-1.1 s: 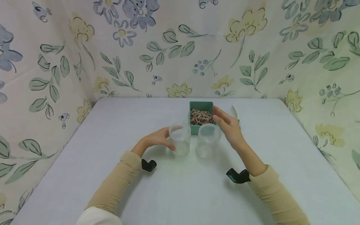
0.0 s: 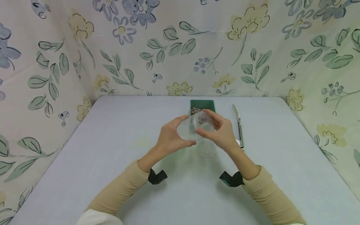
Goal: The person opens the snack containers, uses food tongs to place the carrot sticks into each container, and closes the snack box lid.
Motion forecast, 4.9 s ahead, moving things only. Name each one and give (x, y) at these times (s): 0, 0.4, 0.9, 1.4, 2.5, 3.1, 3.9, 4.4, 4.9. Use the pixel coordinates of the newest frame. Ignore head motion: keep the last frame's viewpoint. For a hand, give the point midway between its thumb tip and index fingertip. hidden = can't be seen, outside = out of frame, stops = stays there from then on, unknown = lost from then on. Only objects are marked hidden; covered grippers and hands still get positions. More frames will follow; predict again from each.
clear plastic jar: (191, 128) (192, 138) (195, 149) (186, 128) (184, 162) (180, 132) stops
clear round lid: (202, 122) (204, 132) (205, 142) (197, 122) (200, 153) (193, 163) (179, 170) stops
left hand: (192, 129) (194, 141) (194, 153) (187, 131) (190, 169) (181, 133) (181, 134) (178, 132) (173, 127)
right hand: (200, 120) (197, 130) (199, 139) (201, 118) (196, 152) (184, 164) (174, 173) (192, 140) (205, 135)

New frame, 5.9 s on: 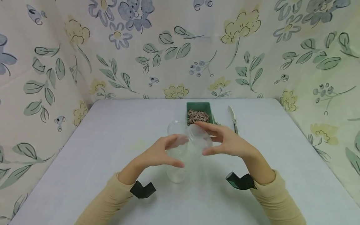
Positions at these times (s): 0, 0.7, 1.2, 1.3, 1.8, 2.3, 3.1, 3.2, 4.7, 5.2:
clear plastic jar: (190, 148) (188, 142) (186, 150) (189, 156) (190, 152) (190, 152) (205, 143) (207, 144) (209, 139) (209, 140)
clear round lid: (200, 136) (200, 131) (200, 142) (201, 147) (201, 143) (206, 143) (227, 136) (228, 143) (209, 173) (209, 173)
left hand: (187, 150) (183, 140) (187, 153) (189, 159) (188, 157) (188, 156) (205, 148) (207, 145) (203, 146) (193, 155)
right hand: (199, 137) (198, 129) (193, 143) (195, 150) (205, 129) (200, 145) (223, 135) (222, 139) (203, 174) (214, 161)

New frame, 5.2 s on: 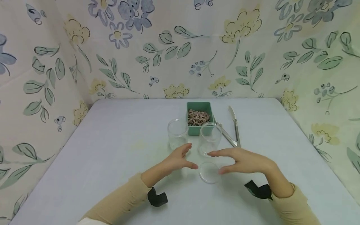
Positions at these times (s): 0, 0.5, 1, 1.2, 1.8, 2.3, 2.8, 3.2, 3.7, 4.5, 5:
clear plastic jar: (178, 135) (178, 135) (179, 137) (179, 137) (176, 137) (173, 135) stops
white-tipped metal tongs: (231, 131) (231, 131) (231, 131) (231, 131) (235, 121) (230, 109) (224, 106) (224, 107) (218, 107) (217, 110) (217, 111)
left hand: (193, 155) (167, 139) (180, 133) (181, 135) (179, 136) (176, 135) stops
right hand: (214, 162) (238, 118) (230, 122) (230, 122) (236, 120) (230, 108) (222, 107) (217, 108) (209, 110) (208, 113) (208, 113)

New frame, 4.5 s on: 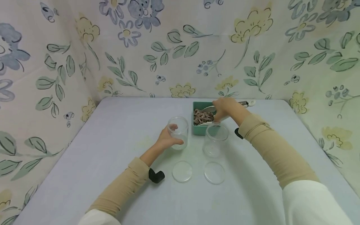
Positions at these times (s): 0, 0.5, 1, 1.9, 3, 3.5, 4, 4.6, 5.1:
clear plastic jar: (178, 133) (178, 133) (178, 133) (179, 126) (181, 114) (185, 114) (185, 115) (186, 117) (185, 119)
white-tipped metal tongs: (224, 111) (224, 111) (224, 114) (226, 111) (232, 103) (231, 104) (225, 101) (222, 96) (225, 88)
bunch of brownish snack sticks: hidden hidden (200, 116) (200, 112) (203, 99) (200, 106) (196, 112) (187, 118) (185, 124)
left hand: (180, 134) (180, 134) (179, 134) (177, 125) (180, 113) (185, 112) (186, 114) (188, 114) (185, 116)
right hand: (215, 113) (214, 113) (215, 116) (219, 114) (223, 104) (222, 106) (215, 105) (212, 100) (217, 91)

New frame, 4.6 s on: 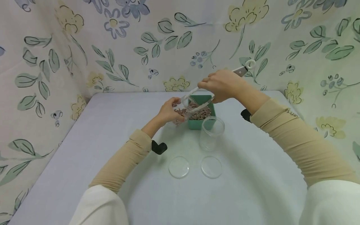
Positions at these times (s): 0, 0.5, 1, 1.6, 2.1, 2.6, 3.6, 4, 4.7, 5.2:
clear plastic jar: (181, 112) (180, 115) (174, 118) (175, 121) (176, 121) (176, 121) (179, 112) (181, 110) (178, 120) (171, 130)
white-tipped metal tongs: (217, 89) (220, 82) (231, 87) (223, 91) (219, 97) (220, 100) (240, 82) (227, 83) (212, 89) (241, 85)
bunch of brownish snack sticks: (182, 113) (179, 119) (177, 124) (174, 129) (174, 129) (175, 128) (177, 121) (179, 120) (177, 128) (172, 138)
bunch of brownish snack sticks: hidden hidden hidden hidden hidden (200, 113) (202, 90) (192, 95) (178, 122) (173, 132)
left hand: (182, 109) (180, 111) (171, 116) (175, 119) (176, 119) (176, 119) (180, 109) (183, 106) (177, 115) (170, 128)
right hand: (207, 94) (212, 84) (221, 92) (216, 100) (214, 105) (215, 105) (229, 87) (216, 87) (204, 94) (228, 86)

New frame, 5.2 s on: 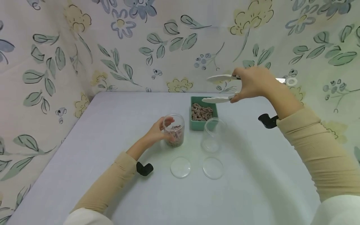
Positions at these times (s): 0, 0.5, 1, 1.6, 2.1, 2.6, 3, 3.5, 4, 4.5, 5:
clear plastic jar: (213, 135) (213, 135) (214, 136) (205, 139) (203, 141) (203, 141) (204, 140) (204, 139) (203, 134) (203, 132) (208, 134)
white-tipped metal tongs: (245, 87) (254, 89) (247, 100) (222, 101) (217, 103) (217, 104) (218, 105) (222, 105) (236, 99) (242, 98) (248, 111)
bunch of brownish snack sticks: hidden hidden hidden hidden hidden (197, 111) (197, 110) (197, 108) (205, 98) (203, 96) (209, 121)
left hand: (173, 128) (190, 123) (212, 134) (205, 139) (203, 142) (204, 141) (204, 141) (204, 138) (204, 131) (204, 128) (208, 132)
right hand: (232, 88) (244, 90) (235, 101) (215, 104) (208, 106) (209, 106) (211, 106) (215, 108) (228, 102) (232, 101) (236, 120)

